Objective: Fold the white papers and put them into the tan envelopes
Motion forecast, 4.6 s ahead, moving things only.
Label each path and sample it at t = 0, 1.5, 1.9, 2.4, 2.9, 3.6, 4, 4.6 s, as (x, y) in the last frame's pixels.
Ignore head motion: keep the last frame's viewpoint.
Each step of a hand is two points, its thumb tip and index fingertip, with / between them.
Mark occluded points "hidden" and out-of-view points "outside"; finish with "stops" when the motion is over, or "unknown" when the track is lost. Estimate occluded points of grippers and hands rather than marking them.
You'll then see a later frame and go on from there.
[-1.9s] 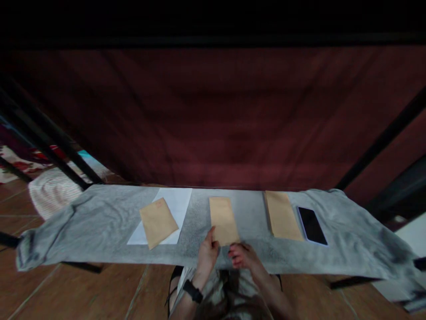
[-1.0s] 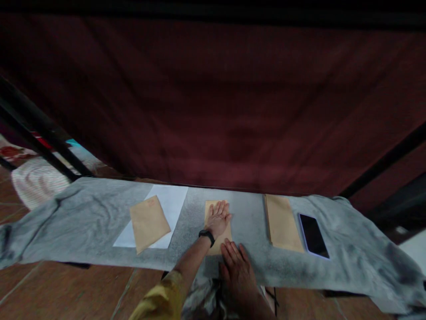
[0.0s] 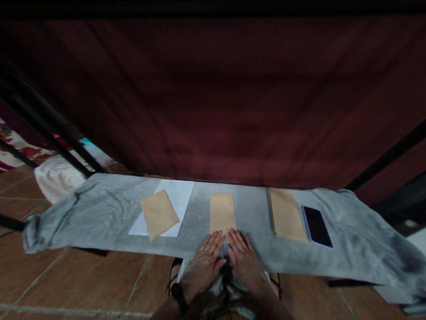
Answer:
left hand: (223, 260)/(226, 240) (233, 232)/(235, 220) (221, 261)/(226, 243) (218, 259)/(222, 242) (218, 245)/(226, 237) (218, 231)/(218, 235) (224, 246)/(224, 256) (233, 213)/(234, 203)
right hand: (230, 251)/(226, 236) (235, 255)/(231, 241) (235, 256)/(232, 241) (230, 258)/(226, 242) (238, 249)/(236, 237) (229, 247)/(225, 230) (226, 262)/(225, 243) (228, 261)/(224, 244)

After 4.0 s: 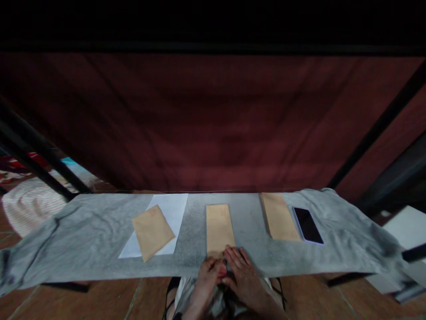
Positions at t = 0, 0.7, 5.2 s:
tan envelope: (220, 229) (279, 217) (279, 217)
tan envelope: (153, 232) (153, 232) (138, 234)
left hand: (223, 256)/(224, 266) (230, 221)/(230, 211) (124, 247)/(121, 246)
right hand: (226, 274)/(224, 253) (229, 272)/(223, 254) (242, 243)/(241, 245)

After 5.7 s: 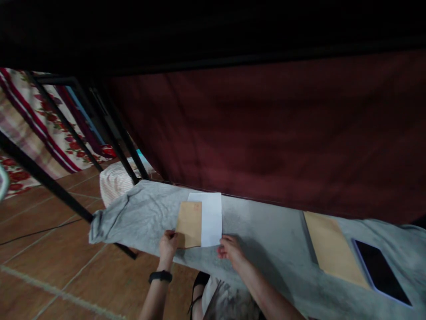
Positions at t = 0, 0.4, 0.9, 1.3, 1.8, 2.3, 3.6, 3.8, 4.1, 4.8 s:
tan envelope: (188, 224) (198, 225) (209, 225) stops
white sheet of paper: (204, 219) (224, 221) (256, 234) stops
right hand: (218, 238)/(220, 238) (248, 245)/(248, 249) (280, 264)/(281, 269) (287, 270)/(285, 272) (256, 244)/(254, 233) (275, 252)/(276, 237) (255, 214)/(254, 207) (265, 214)/(266, 206) (264, 232)/(263, 220) (274, 258)/(273, 242)

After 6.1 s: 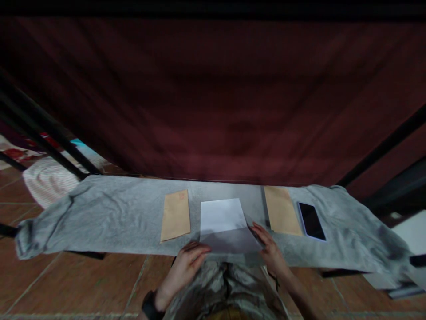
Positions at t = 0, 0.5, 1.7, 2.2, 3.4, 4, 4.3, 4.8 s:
white sheet of paper: (225, 227) (224, 218) (223, 219) (222, 219) (221, 219) (219, 210) (226, 211) (224, 223)
left hand: (207, 253)/(211, 253) (204, 227)/(198, 213) (213, 220)/(208, 208) (213, 220)/(207, 209) (209, 216)/(205, 217) (203, 213)/(209, 213) (210, 218)/(209, 212) (209, 217)/(207, 203)
right hand: (261, 248)/(250, 231) (247, 227)/(246, 228) (242, 222)/(247, 211) (232, 225)/(233, 213) (235, 226)/(236, 214) (231, 222)/(226, 215) (240, 217)/(233, 214) (235, 234)/(230, 233)

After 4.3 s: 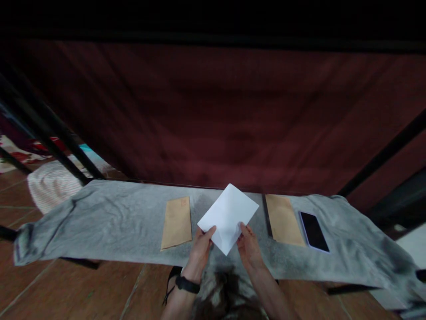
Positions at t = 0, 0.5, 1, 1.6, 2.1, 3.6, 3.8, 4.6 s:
white sheet of paper: (228, 218) (226, 230) (224, 229) (224, 231) (223, 229) (213, 241) (215, 238) (220, 235)
left hand: (213, 225)/(211, 219) (210, 225)/(209, 210) (221, 233)/(220, 220) (218, 236)/(211, 223) (217, 236)/(212, 224) (211, 221)/(214, 221) (209, 221)/(209, 224) (210, 229)/(209, 230)
right hand: (242, 224)/(236, 221) (237, 242)/(232, 241) (228, 231)/(227, 220) (246, 231)/(245, 227) (241, 226)/(239, 226) (222, 249)/(217, 238) (230, 244)/(223, 233) (229, 241)/(226, 228)

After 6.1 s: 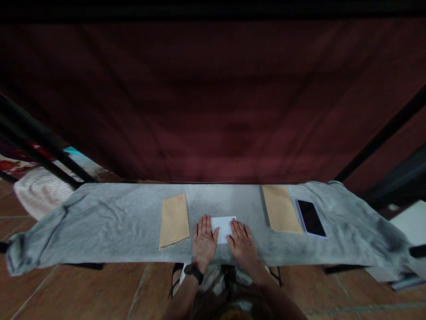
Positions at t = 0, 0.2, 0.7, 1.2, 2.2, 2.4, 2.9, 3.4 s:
left hand: (216, 230)/(209, 218) (215, 229)/(208, 218) (228, 229)/(225, 216) (214, 236)/(208, 223) (211, 232)/(216, 233) (210, 224)/(214, 221) (231, 242)/(229, 227) (219, 238)/(217, 223)
right hand: (231, 238)/(230, 224) (235, 238)/(233, 225) (235, 239)/(233, 226) (234, 238)/(233, 224) (240, 236)/(237, 226) (241, 229)/(238, 232) (243, 233)/(240, 225) (236, 236)/(234, 223)

